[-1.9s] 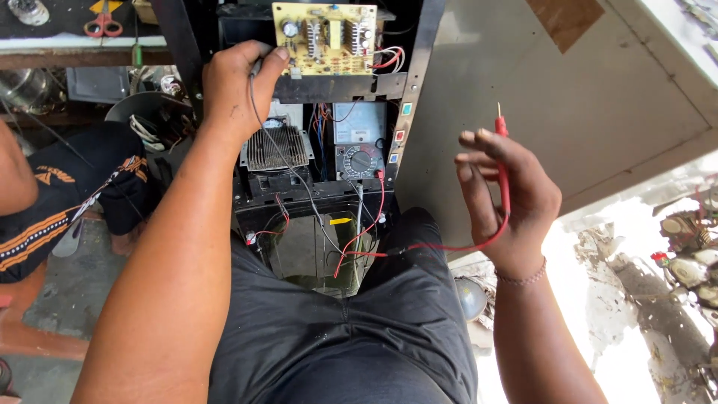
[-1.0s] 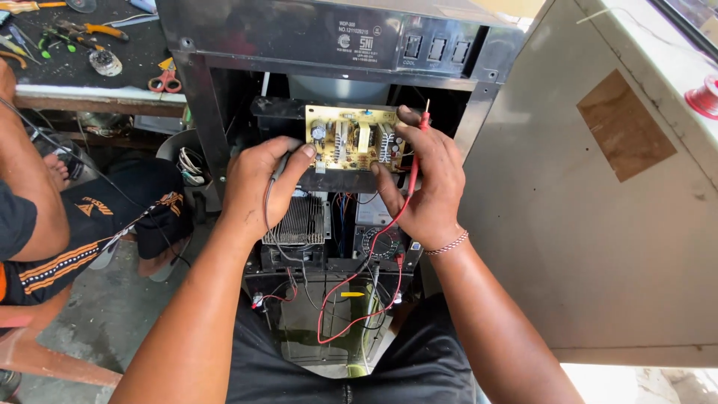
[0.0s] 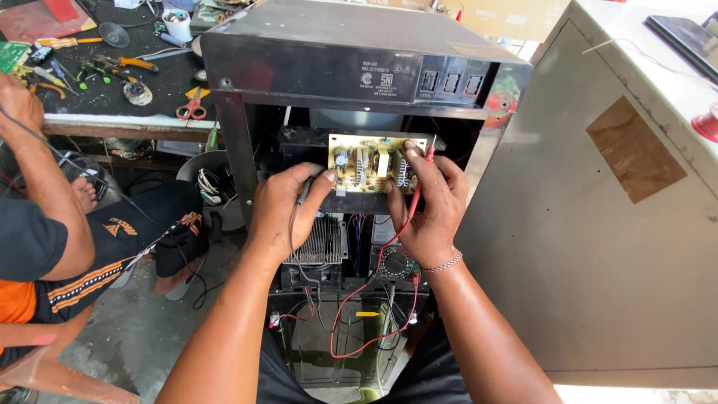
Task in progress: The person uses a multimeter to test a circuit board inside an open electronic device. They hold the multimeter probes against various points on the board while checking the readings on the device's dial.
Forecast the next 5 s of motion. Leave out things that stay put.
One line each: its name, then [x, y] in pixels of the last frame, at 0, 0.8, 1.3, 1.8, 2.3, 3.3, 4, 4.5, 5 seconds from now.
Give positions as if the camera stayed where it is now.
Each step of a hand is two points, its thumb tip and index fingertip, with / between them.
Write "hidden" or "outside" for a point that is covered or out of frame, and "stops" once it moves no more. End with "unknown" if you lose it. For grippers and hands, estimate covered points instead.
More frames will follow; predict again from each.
red multimeter probe: [423, 180] [441, 194] [437, 194] [435, 194] [432, 188] stops
dark grey multimeter probe: [304, 191] [304, 194] [303, 194] [304, 194] [303, 194] [207, 282] [303, 208] [301, 204] [300, 198]
left hand: [333, 176]/[332, 184] [330, 172]/[333, 179] [330, 175]/[332, 182] [329, 174]/[331, 182] [325, 175]/[328, 184] [225, 264]/[215, 246] [326, 194]/[320, 179] [322, 190]/[315, 176] [321, 182]/[312, 171]
right hand: [389, 182]/[407, 152] [398, 196]/[429, 175] [398, 192]/[424, 176] [397, 192]/[421, 173] [398, 185]/[420, 167] [396, 188]/[417, 166] stops

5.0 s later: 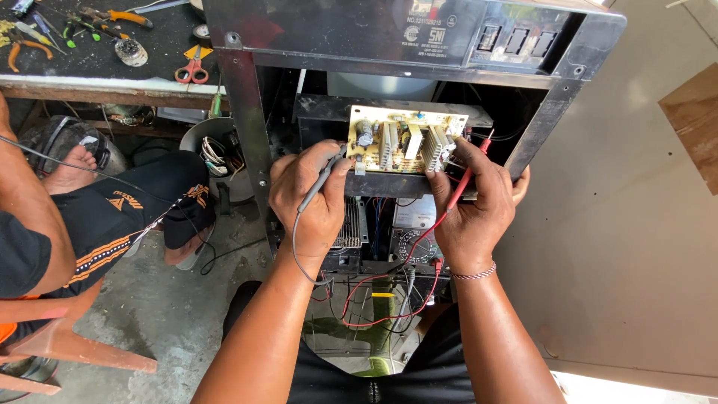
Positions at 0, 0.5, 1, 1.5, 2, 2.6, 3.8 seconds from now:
red multimeter probe: [469, 172] [469, 171] [469, 172] [477, 178] [505, 236] [539, 152] [499, 168]
dark grey multimeter probe: [321, 181] [320, 174] [313, 170] [314, 169] [310, 170] stops
right hand: [427, 168]/[460, 144] [426, 167]/[458, 146] [427, 167]/[459, 145] [439, 172]/[463, 151] [491, 220]/[487, 190] [521, 154]/[531, 128] [482, 161]/[486, 148]

